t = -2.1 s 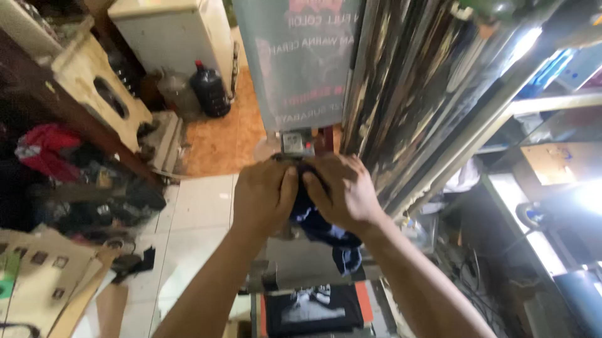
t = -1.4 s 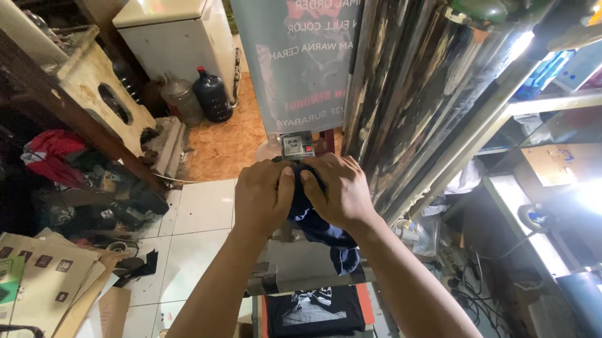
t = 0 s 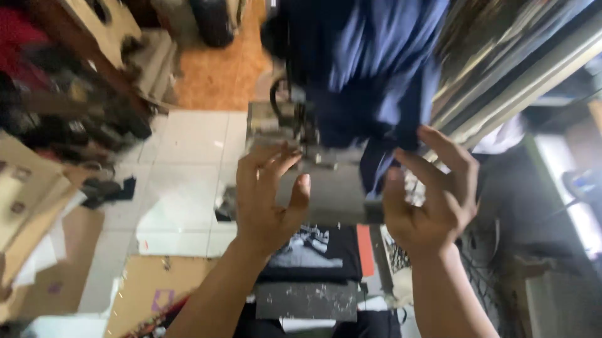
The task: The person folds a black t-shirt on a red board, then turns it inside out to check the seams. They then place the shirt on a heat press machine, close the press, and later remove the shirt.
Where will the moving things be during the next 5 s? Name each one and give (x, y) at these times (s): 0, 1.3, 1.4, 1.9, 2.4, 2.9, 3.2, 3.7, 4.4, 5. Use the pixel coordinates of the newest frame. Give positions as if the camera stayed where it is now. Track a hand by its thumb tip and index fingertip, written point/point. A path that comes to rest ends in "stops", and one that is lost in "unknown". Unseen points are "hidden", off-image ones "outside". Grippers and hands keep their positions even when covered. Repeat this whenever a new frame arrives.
red sliding press board: (310, 246) (309, 226) (309, 226) (309, 230) (313, 260) stops
left hand: (302, 174)/(299, 153) (264, 269)/(253, 256) (264, 268)/(242, 253) (265, 279)/(255, 282) (267, 314)/(255, 313) (277, 299)/(263, 281) (297, 288)/(288, 272) (298, 286)/(289, 270) (298, 286)/(289, 270) (269, 277)/(259, 265)
right hand: (401, 166)/(400, 155) (349, 260)/(361, 248) (346, 258)/(367, 243) (351, 271)/(366, 271) (355, 304)/(372, 303) (343, 296)/(359, 270) (325, 289)/(333, 268) (325, 287)/(334, 267) (326, 286)/(334, 267) (346, 272)/(353, 261)

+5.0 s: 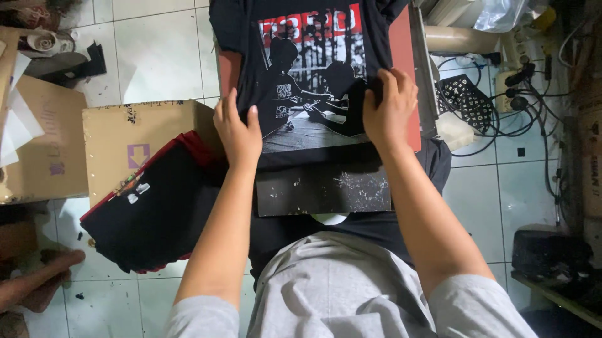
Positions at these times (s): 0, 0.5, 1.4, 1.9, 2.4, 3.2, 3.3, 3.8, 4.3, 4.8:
black printed t-shirt: (312, 75) (312, 75) (312, 71) (312, 72) (311, 74) (313, 71) (313, 71) (316, 95) (313, 78) (313, 78)
left hand: (252, 108)/(234, 89) (254, 118)/(255, 109) (314, 139)/(304, 134) (319, 144)/(305, 136) (321, 146)/(305, 137) (288, 150)/(297, 140) (267, 159)/(276, 149) (250, 191)/(257, 185) (295, 126)/(285, 101) (295, 126)/(286, 105)
right hand: (368, 95)/(379, 73) (317, 145)/(325, 126) (310, 133)/(316, 126) (317, 136)/(319, 131) (319, 142)/(317, 132) (343, 149)/(337, 131) (365, 152)/(359, 134) (399, 179)/(397, 168) (312, 144)/(317, 109) (317, 107)/(324, 87)

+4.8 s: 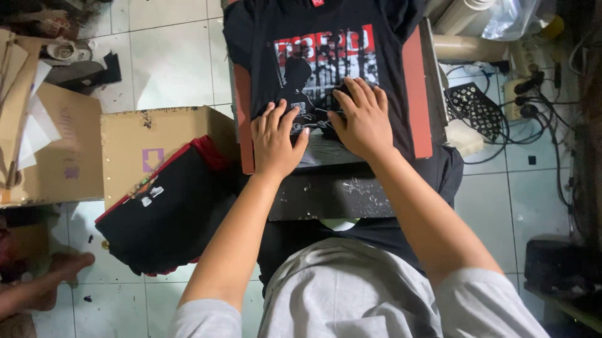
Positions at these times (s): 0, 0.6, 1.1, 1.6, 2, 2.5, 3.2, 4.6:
black printed t-shirt: (325, 83) (325, 83) (323, 85) (323, 90) (320, 116) (321, 119) (321, 120) (320, 124)
left hand: (307, 130)/(298, 110) (297, 108)/(290, 92) (298, 109)/(290, 93) (297, 107)/(286, 83) (287, 117)/(294, 111) (294, 129)/(301, 93) (309, 150)/(301, 102) (296, 130)/(296, 117)
right hand: (329, 112)/(336, 92) (324, 92)/(329, 67) (333, 49)/(342, 31) (331, 78)/(333, 78) (317, 114)/(324, 80) (321, 119)/(326, 92) (326, 103)/(323, 92) (324, 113)/(328, 103)

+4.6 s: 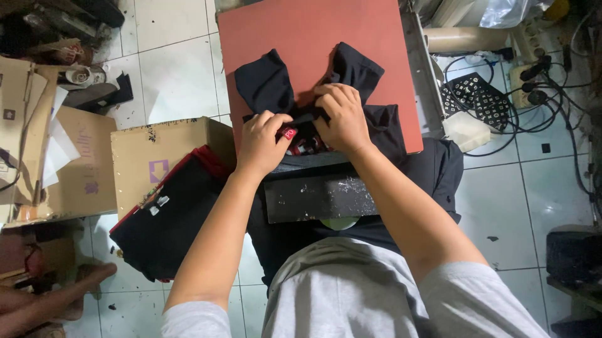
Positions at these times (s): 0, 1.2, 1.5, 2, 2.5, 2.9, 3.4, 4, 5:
black printed t-shirt: (310, 127) (310, 135) (318, 137) (317, 161) (313, 158) (314, 160) (319, 156) (313, 153) (304, 153)
left hand: (289, 134)/(289, 121) (296, 163)/(293, 159) (301, 166)/(292, 161) (313, 195)/(311, 171) (292, 179)/(284, 166) (304, 195)/(288, 184) (299, 187)/(284, 173) (290, 176)/(290, 168) (284, 165)/(282, 161)
right hand: (316, 116)/(318, 105) (331, 154)/(327, 120) (326, 172)/(315, 151) (331, 198)/(324, 190) (335, 193)/(334, 187) (344, 183)/(338, 174) (358, 165)/(357, 152) (366, 149)/(366, 128) (345, 161)/(340, 144)

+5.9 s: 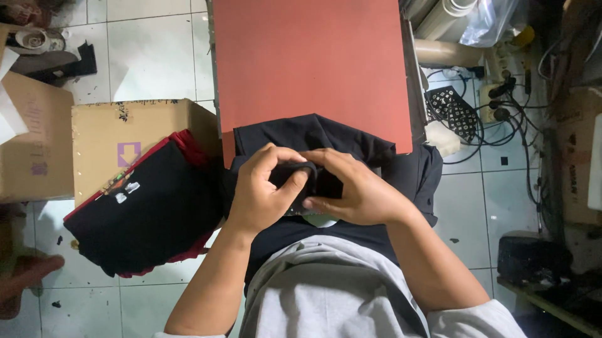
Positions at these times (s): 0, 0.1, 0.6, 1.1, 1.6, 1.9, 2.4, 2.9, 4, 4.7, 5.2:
left hand: (304, 170)/(304, 160) (306, 170)/(300, 164) (277, 165)/(274, 160) (298, 178)/(297, 167) (303, 184)/(295, 175) (294, 177)/(290, 160) (310, 182)/(305, 168) (308, 181)/(307, 177) (305, 174)/(301, 165) (308, 173)/(305, 162) (311, 178)/(309, 174)
right hand: (308, 201)/(296, 156) (315, 184)/(306, 152) (357, 161)/(346, 138) (335, 164)/(331, 153) (319, 179)/(313, 169) (333, 164)/(329, 155) (324, 171)/(320, 163) (315, 181)/(313, 167) (332, 162)/(334, 149) (335, 174)/(341, 158) (306, 183)/(300, 154)

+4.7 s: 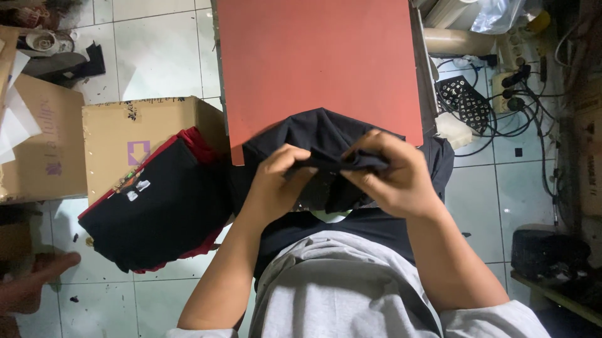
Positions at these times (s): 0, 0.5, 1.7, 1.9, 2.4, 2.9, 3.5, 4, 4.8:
black printed t-shirt: (325, 152) (326, 149) (328, 166) (332, 156) (319, 174) (323, 158) (324, 147) (319, 163) (279, 171)
left hand: (314, 170)/(312, 158) (318, 175)/(316, 171) (286, 157)/(297, 139) (273, 153)/(275, 138) (292, 163)/(293, 148) (280, 162)/(284, 163) (311, 179)/(290, 181) (294, 161)/(290, 163) (198, 140)/(177, 127)
right hand: (342, 171)/(349, 154) (313, 179)/(307, 150) (349, 160)/(352, 141) (359, 135)/(362, 115) (325, 160)/(323, 151) (334, 130)/(351, 86) (307, 188)/(309, 171) (332, 161)/(330, 150) (343, 180)/(343, 161)

